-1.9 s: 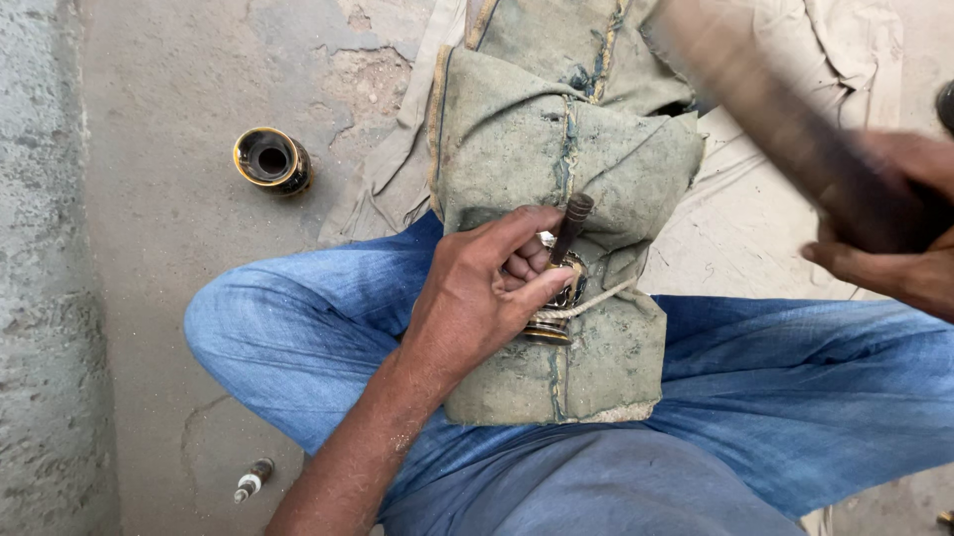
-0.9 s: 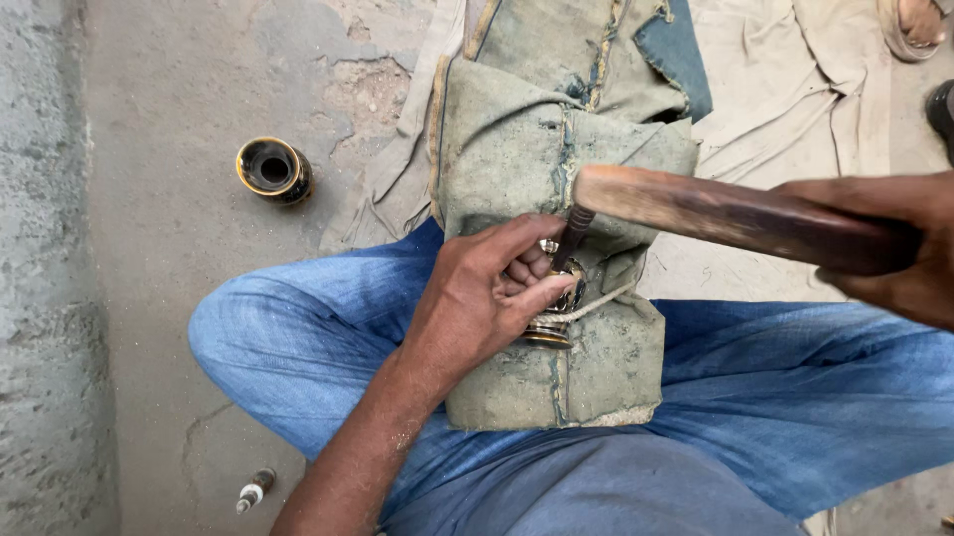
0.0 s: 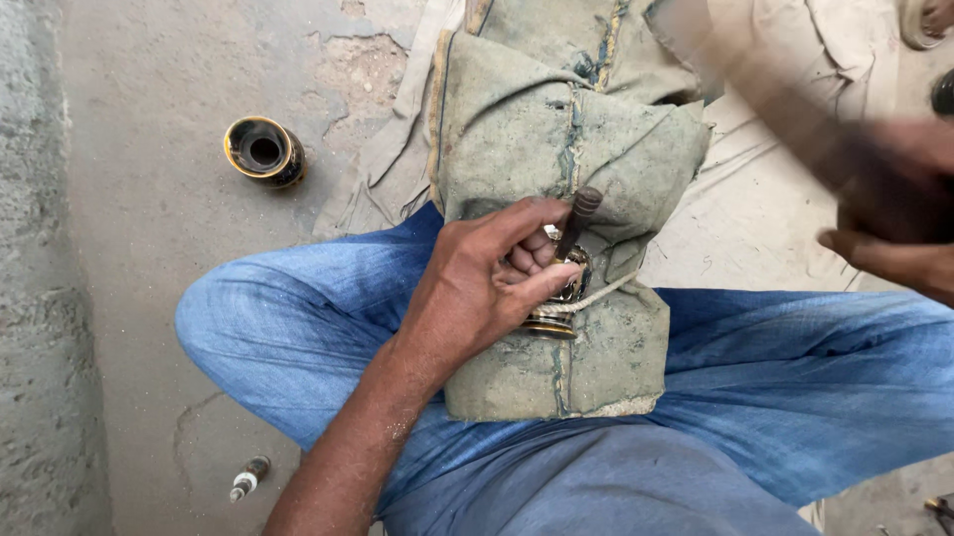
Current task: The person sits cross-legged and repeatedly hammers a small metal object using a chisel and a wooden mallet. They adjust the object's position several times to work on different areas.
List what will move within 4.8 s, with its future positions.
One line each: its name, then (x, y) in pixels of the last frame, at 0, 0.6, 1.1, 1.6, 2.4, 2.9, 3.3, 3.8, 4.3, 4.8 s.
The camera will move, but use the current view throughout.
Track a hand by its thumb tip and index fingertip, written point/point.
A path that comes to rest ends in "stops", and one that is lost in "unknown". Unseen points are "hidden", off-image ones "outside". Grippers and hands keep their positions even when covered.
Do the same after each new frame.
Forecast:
dark wooden mallet stick: (812, 131) (910, 261) (765, 208) (770, 216) (859, 134) (938, 252) (875, 96) (899, 119) (734, 231) (675, 382)
dark metal chisel: (577, 222) (576, 232) (582, 227) (585, 229) (592, 231) (548, 212) (558, 211) (567, 230) (574, 246) (494, 281)
left hand: (575, 276)/(571, 209) (574, 282)/(565, 214) (579, 276)/(577, 202) (578, 277)/(579, 207) (582, 275)/(588, 209) (557, 260)/(539, 198) (564, 261)/(551, 199) (570, 277)/(556, 220) (573, 286)/(570, 228) (516, 309)/(504, 271)
right hand: (811, 240)/(846, 221) (817, 239)/(866, 252) (816, 272)/(794, 178) (824, 263)/(831, 168) (820, 266)/(806, 188) (825, 231)/(853, 216) (807, 227)/(829, 204) (806, 232)/(838, 223) (786, 279)/(810, 246) (662, 419)/(671, 347)

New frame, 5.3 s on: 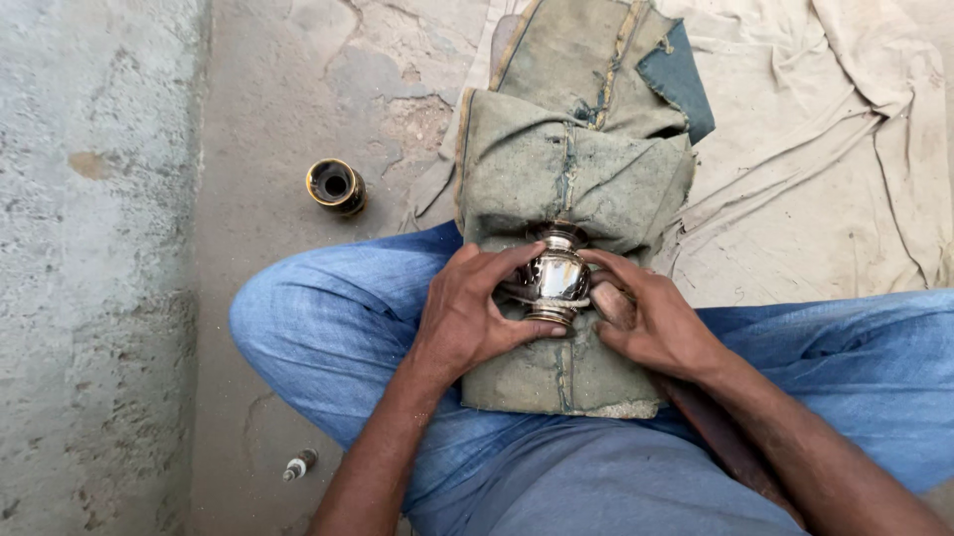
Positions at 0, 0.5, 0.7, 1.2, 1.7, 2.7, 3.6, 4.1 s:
dark wooden mallet stick: (698, 409) (702, 408) (703, 410) (684, 383) (849, 273) (774, 217) (776, 227) (833, 188)
dark metal chisel: (463, 306) (419, 319) (403, 324) (528, 226) (579, 205) (587, 211) (601, 214) (606, 217)
left hand: (562, 334)/(546, 235) (539, 336)/(514, 235) (416, 319)/(415, 289) (542, 248)/(545, 212) (577, 242)/(587, 190) (592, 243)/(614, 177) (602, 253)/(631, 183) (599, 257)/(628, 192)
right hand: (567, 317)/(550, 221) (582, 313)/(565, 234) (580, 319)/(563, 240) (679, 442)/(691, 364) (769, 376)/(798, 287) (809, 262)/(782, 181) (793, 274)/(776, 191) (833, 287)/(827, 216)

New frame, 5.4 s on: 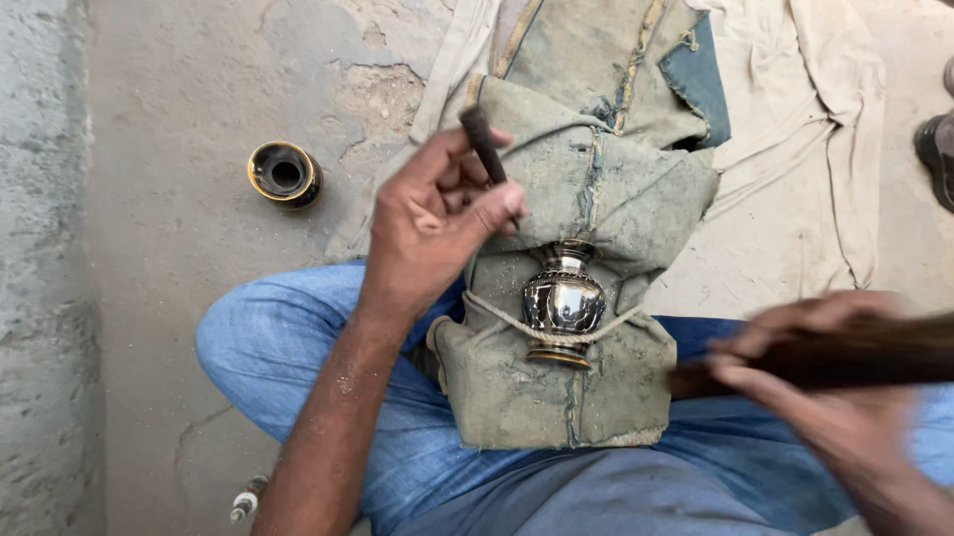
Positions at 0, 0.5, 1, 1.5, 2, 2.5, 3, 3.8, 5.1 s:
dark wooden mallet stick: (850, 360) (872, 209) (771, 183) (746, 180) (728, 198) (750, 187) (739, 243) (772, 203) (734, 257)
dark metal chisel: (489, 156) (574, 255) (557, 254) (567, 253) (573, 252) (579, 253) (586, 258) (600, 263) (596, 261)
left hand: (519, 201)/(510, 145) (582, 299)/(567, 241) (576, 288)/(555, 249) (576, 292)/(563, 236) (578, 292)/(567, 232) (582, 294)/(570, 234) (587, 299)/(579, 234) (591, 307)/(594, 240) (592, 302)/(595, 238)
right hand: (739, 369)/(800, 313) (774, 316)/(797, 250) (767, 295)/(782, 212) (774, 268)/(783, 172) (768, 274)/(754, 188) (769, 286)/(758, 197) (775, 305)/(777, 214) (774, 314)/(775, 223) (774, 317)/(765, 235)

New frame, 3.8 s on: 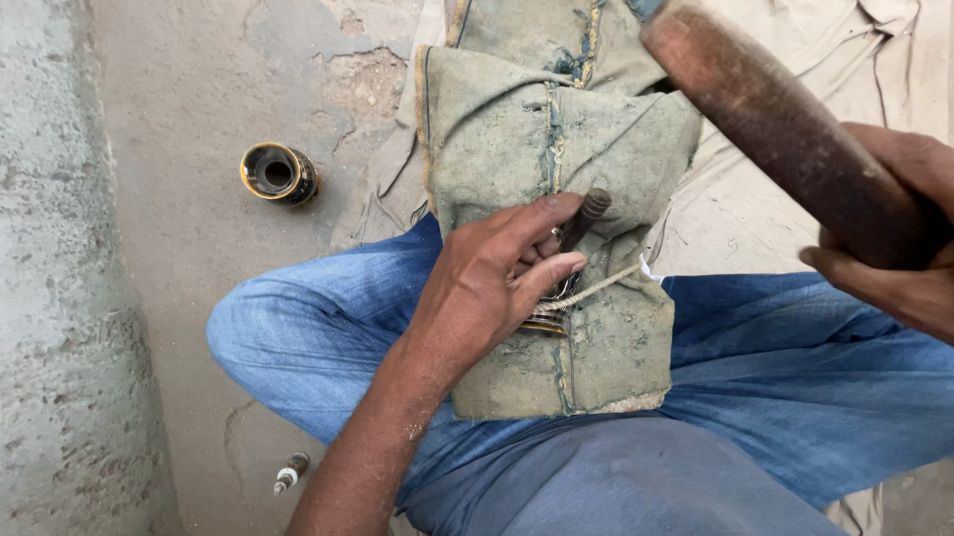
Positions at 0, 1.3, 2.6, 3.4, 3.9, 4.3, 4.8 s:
dark wooden mallet stick: (790, 134) (749, 200) (912, 184) (692, 98) (687, 112) (776, 33) (687, 120)
dark metal chisel: (583, 222) (578, 220) (516, 180) (534, 179) stops
left hand: (579, 269)/(573, 198) (578, 264)/(574, 196) (553, 230)/(527, 174) (553, 225)/(531, 168) (553, 229)/(534, 178) stops
right hand: (801, 259)/(794, 156) (800, 263)/(782, 171) (801, 246)/(826, 224) (795, 142)/(758, 51) (794, 147)/(738, 62) (781, 136)/(749, 37) (771, 144)/(730, 47)

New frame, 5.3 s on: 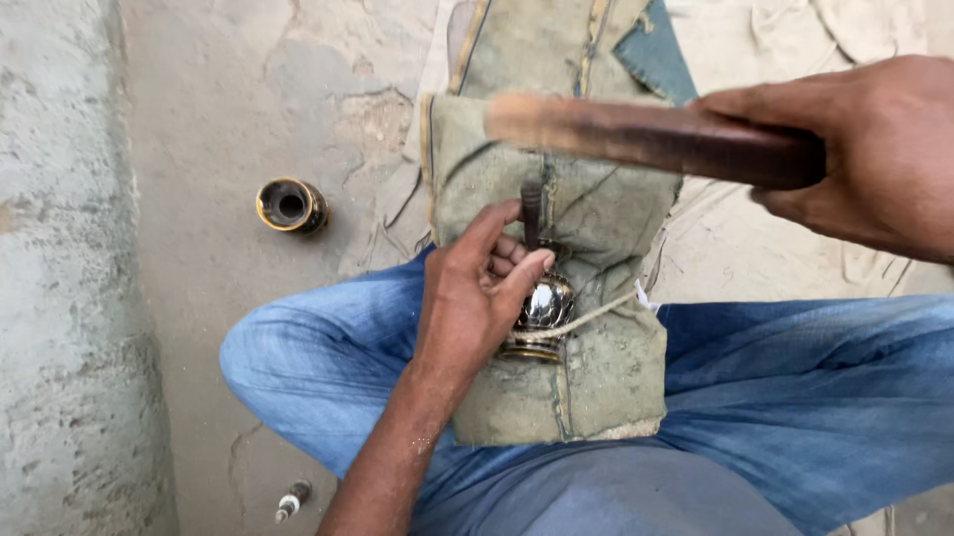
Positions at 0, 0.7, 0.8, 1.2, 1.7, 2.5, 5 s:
dark wooden mallet stick: (656, 140) (665, 151) (695, 80) (604, 133) (774, 109) (761, 168) hidden
dark metal chisel: (531, 217) (544, 221) (547, 221) (553, 224) (536, 204) (582, 225) (581, 259)
left hand: (549, 258)/(533, 204) (554, 265)/(536, 209) (556, 266)/(540, 210) (558, 270)/(545, 211) (547, 250)/(533, 194) (575, 272)/(582, 221) (579, 308)/(560, 274)
right hand: (771, 189)/(722, 98) (766, 203)/(719, 116) (747, 203)/(707, 110) (698, 211)/(655, 119) (738, 209)/(760, 142) (768, 265)/(773, 185) unknown

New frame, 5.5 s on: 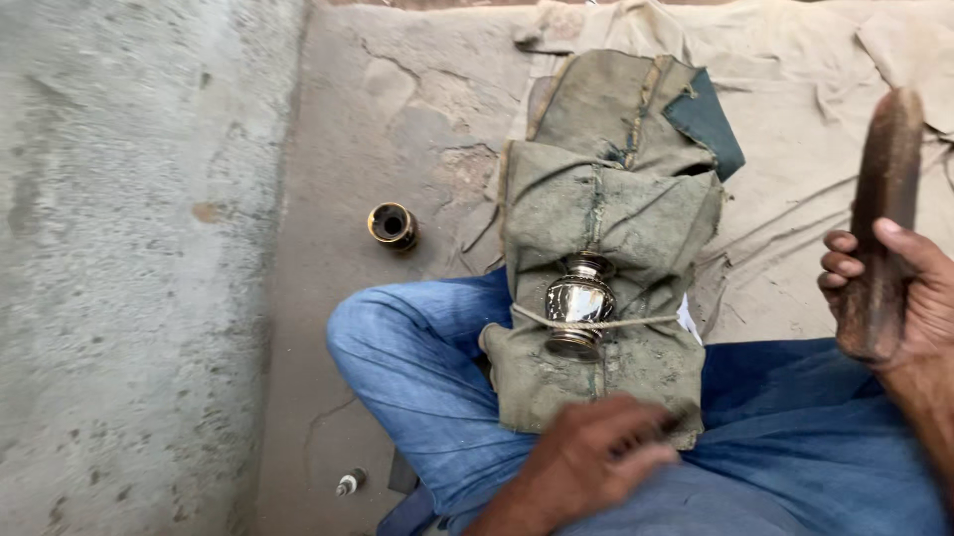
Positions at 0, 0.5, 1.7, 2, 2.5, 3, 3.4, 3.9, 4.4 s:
dark wooden mallet stick: (882, 223) (885, 220) (795, 240) (779, 249) (794, 231) (832, 226) (821, 238) (839, 203) (812, 235)
dark metal chisel: (644, 435) (546, 270) (620, 276) (622, 275) stops
left hand: (659, 464)/(652, 433) (564, 294)/(556, 270) (619, 314)/(616, 256) (618, 315)/(616, 260) (616, 315)/(617, 258) (620, 314)/(621, 258) stops
right hand: (889, 244)/(868, 241) (890, 231)/(867, 228) (865, 269)/(842, 232) (880, 284)/(847, 232) (881, 294)/(845, 229) (908, 292)/(885, 257) (895, 293)/(875, 238) (869, 289)/(864, 227) (875, 278)/(868, 218)

